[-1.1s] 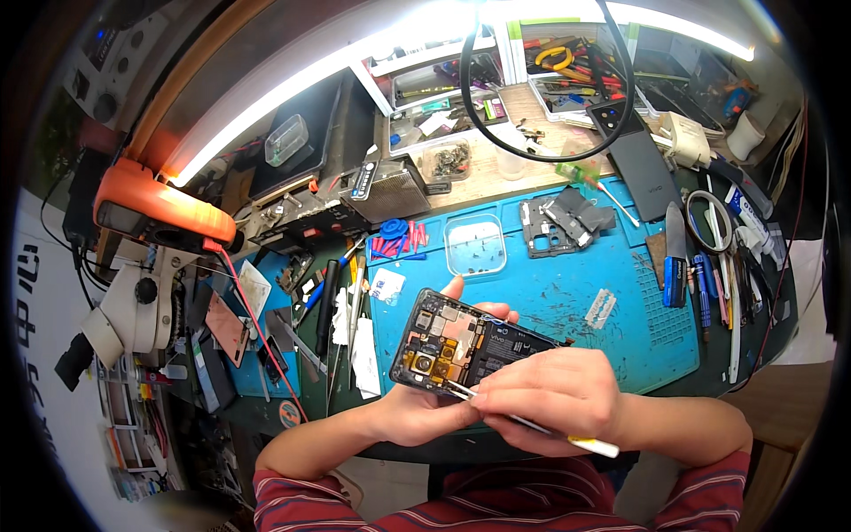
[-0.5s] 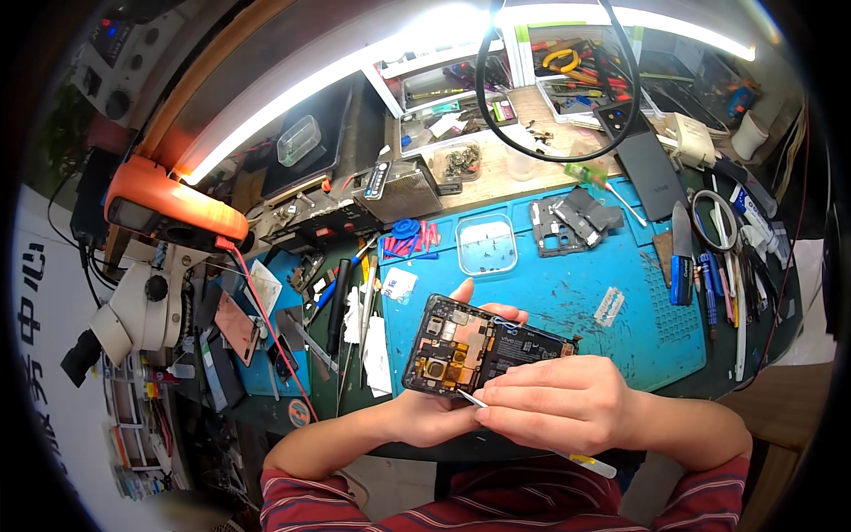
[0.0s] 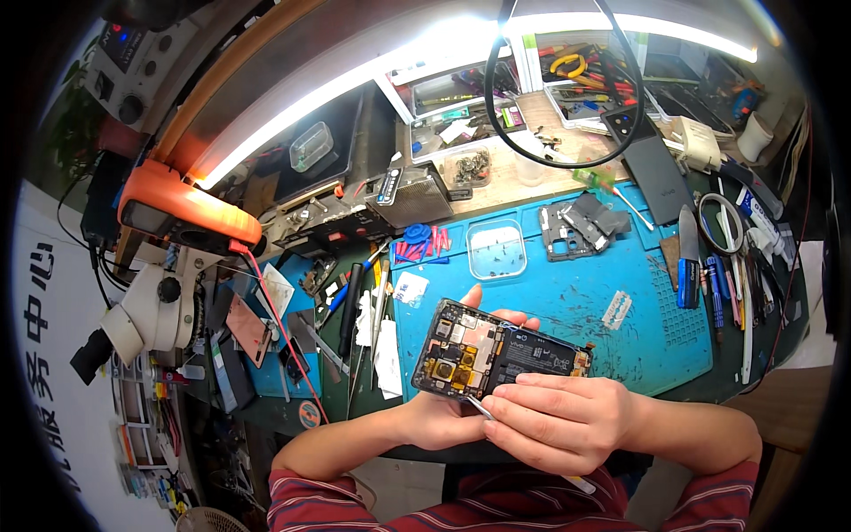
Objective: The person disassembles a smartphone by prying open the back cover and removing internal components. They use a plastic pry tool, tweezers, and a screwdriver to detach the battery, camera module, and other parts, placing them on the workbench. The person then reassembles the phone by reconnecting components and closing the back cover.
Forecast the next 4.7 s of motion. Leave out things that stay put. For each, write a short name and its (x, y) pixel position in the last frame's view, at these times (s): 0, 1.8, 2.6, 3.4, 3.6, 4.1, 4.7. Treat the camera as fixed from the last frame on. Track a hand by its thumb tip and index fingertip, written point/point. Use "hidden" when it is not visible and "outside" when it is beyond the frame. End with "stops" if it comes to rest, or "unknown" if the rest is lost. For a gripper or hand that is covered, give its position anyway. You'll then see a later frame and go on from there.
opened black smartphone: (500, 362) (520, 367) (527, 370) (527, 341) (527, 342) (527, 342) (510, 368)
metal tweezers with yellow band: (532, 448) (573, 435) (596, 349) (558, 414) (556, 414) (524, 423) (594, 405)
amber tape piece: (451, 370) (505, 323) (511, 323) (496, 315) (498, 317) stops
left hand: (507, 420)/(472, 283) (506, 360)/(520, 321) (514, 364)/(527, 318) (511, 382)/(516, 308) (511, 387)/(516, 310) (510, 392)/(513, 314) (504, 370)/(510, 309)
right hand: (515, 437)/(496, 421) (552, 387)/(546, 357) (551, 362)/(562, 352) (513, 407)/(511, 375) (512, 401)/(509, 369) (509, 399)/(498, 372) (542, 384)/(552, 358)

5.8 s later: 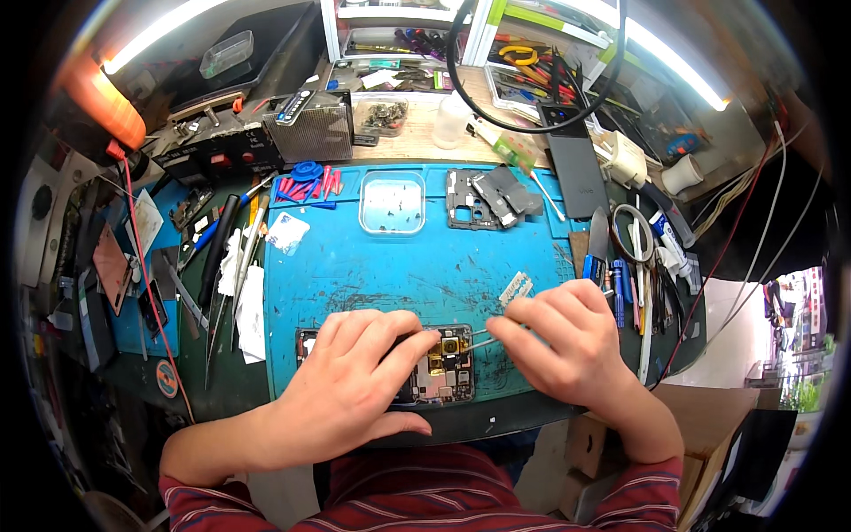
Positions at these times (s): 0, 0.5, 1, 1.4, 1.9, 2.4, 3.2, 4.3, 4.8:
metal tweezers with yellow band: (495, 340) (489, 344) (484, 338) (484, 337) (481, 337) (468, 329) (467, 335) (560, 334) (534, 365)
left hand: (419, 429)/(434, 343) (419, 423)/(442, 346) (414, 419)/(441, 346) (420, 417)/(443, 343) (419, 416)/(443, 342) (406, 416)/(434, 345) (402, 417)/(429, 345) (394, 420)/(414, 330) (398, 412)/(412, 325)
right hand: (516, 337)/(503, 322) (509, 342)/(495, 332) (504, 336)/(490, 323) (504, 334)/(490, 323) (501, 331)/(490, 323) (491, 325)/(478, 321) (486, 334)/(486, 332) (554, 325)/(534, 293) (495, 362)/(491, 342)

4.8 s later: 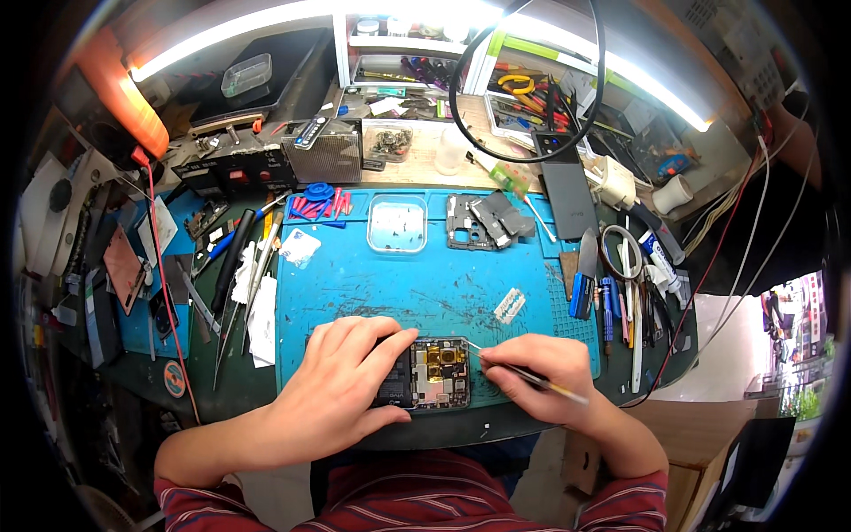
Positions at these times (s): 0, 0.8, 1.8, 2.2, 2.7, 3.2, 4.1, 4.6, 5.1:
metal tweezers with yellow band: (527, 374) (531, 338) (530, 327) (535, 331) (536, 324) (537, 316) (535, 315) (533, 313) (530, 309)
right hand: (490, 372)/(486, 353) (497, 339)/(486, 341) (497, 328)/(483, 331) (499, 330)/(485, 332) (497, 327)/(482, 332) (511, 314)/(488, 323) (499, 322)/(484, 325) (495, 324)/(481, 326) (501, 316)/(482, 324)

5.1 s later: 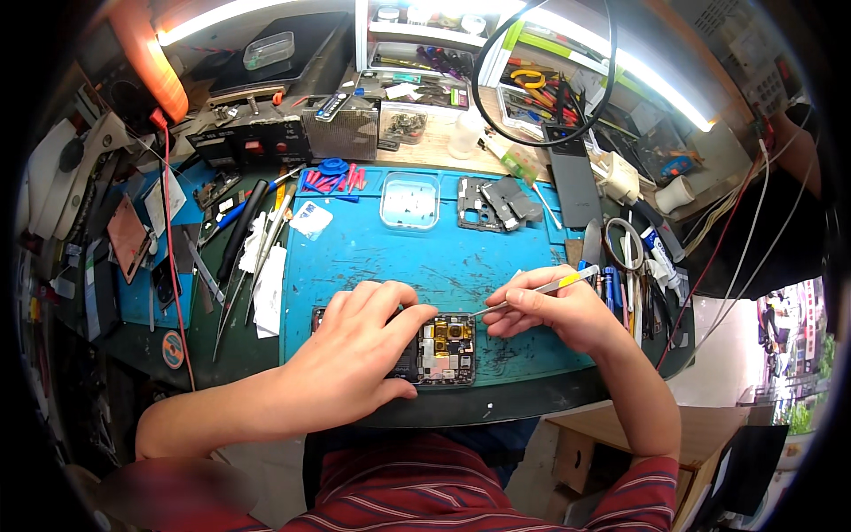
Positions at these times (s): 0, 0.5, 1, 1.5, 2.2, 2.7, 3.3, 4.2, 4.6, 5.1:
metal tweezers with yellow band: (536, 291) (539, 300) (535, 310) (534, 288) (524, 303) (503, 346) (505, 340) (500, 349) stops
left hand: (404, 391)/(433, 314) (404, 391)/(432, 313) (407, 391)/(433, 315) (407, 392)/(440, 314) (445, 382)/(473, 288) (395, 399)/(435, 344) (406, 390)/(422, 307) (376, 392)/(416, 351) (370, 391)/(412, 357) (404, 364)/(422, 333)
right hand: (507, 295)/(488, 304) (499, 304)/(486, 309) (492, 312)/(486, 313) (506, 295)/(485, 305) (499, 345)/(493, 306) (471, 377)/(470, 324) (473, 375)/(466, 308) (470, 377)/(462, 308) stops

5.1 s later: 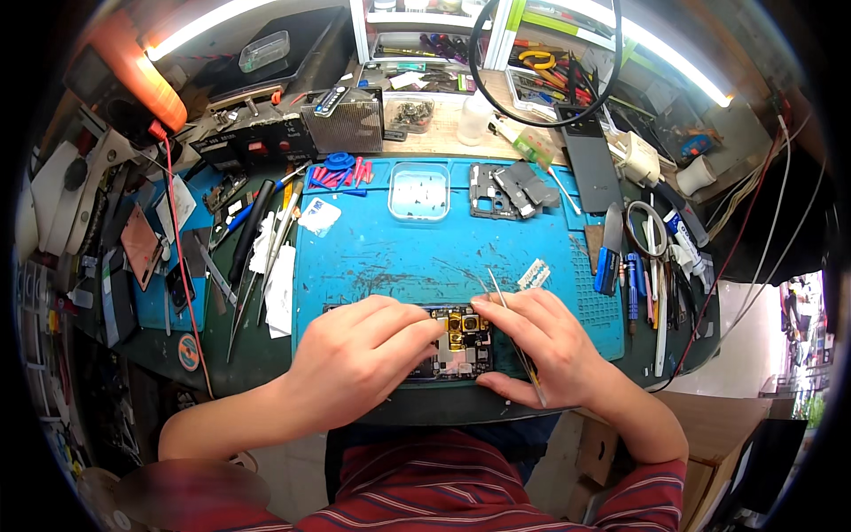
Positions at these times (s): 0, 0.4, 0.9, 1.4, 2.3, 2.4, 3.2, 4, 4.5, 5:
metal tweezers with yellow band: (519, 342) (516, 342) (520, 342) (535, 381) (518, 382) (518, 382) (519, 353) (522, 363) (508, 355) (509, 392)
left hand: (418, 361)/(435, 328) (432, 375)/(456, 293) (449, 381)/(476, 282) (453, 375)/(477, 269) (454, 376)/(479, 268) (454, 376)/(479, 268) (454, 335)/(466, 257) (442, 321)/(484, 267) (448, 290)/(504, 256) (338, 392)/(354, 356)
right hand: (484, 376)/(476, 303) (484, 377)/(475, 304) (487, 378)/(481, 303) (513, 396)/(506, 362) (496, 393)/(485, 369) (496, 392)/(485, 369) (491, 351)/(483, 326) (484, 377)/(497, 329) (471, 381)/(493, 315) (479, 388)/(481, 362)

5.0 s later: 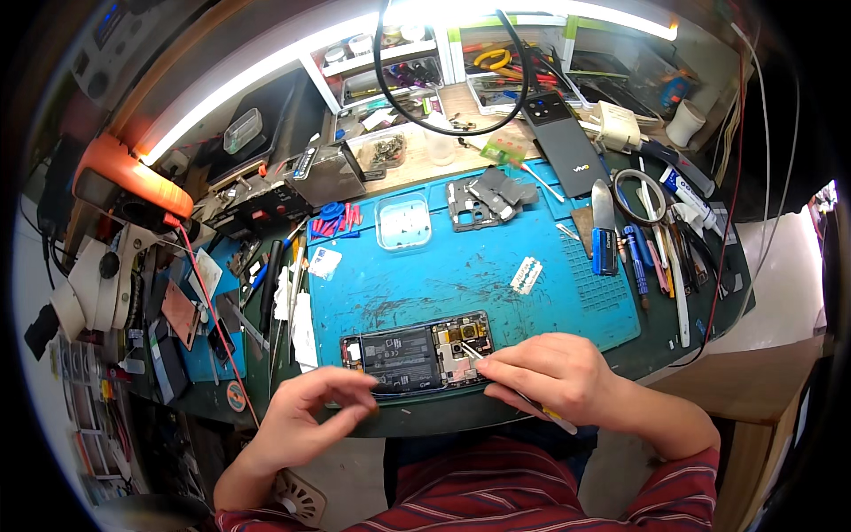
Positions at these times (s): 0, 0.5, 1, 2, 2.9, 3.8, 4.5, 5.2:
metal tweezers with yellow band: (519, 391) (507, 384) (500, 378) (546, 349) (543, 317) (557, 285) (547, 281) (537, 361)
amber tape piece: (460, 334) (460, 334) (460, 334) (469, 303) hidden hidden hidden hidden
left hand: (364, 412)/(372, 379) (391, 348)/(406, 322) (413, 346)/(426, 319) (466, 295)/(483, 259) (213, 413)/(201, 391) (458, 403)/(436, 317) (470, 391)/(465, 318) (469, 386)/(465, 322)
right hand: (491, 391)/(485, 366) (487, 385)/(479, 363) (480, 380)/(473, 357) (521, 344)/(513, 317) (536, 335)/(526, 312) (516, 285)/(515, 302) (512, 284)/(509, 301) (503, 374)/(496, 353)

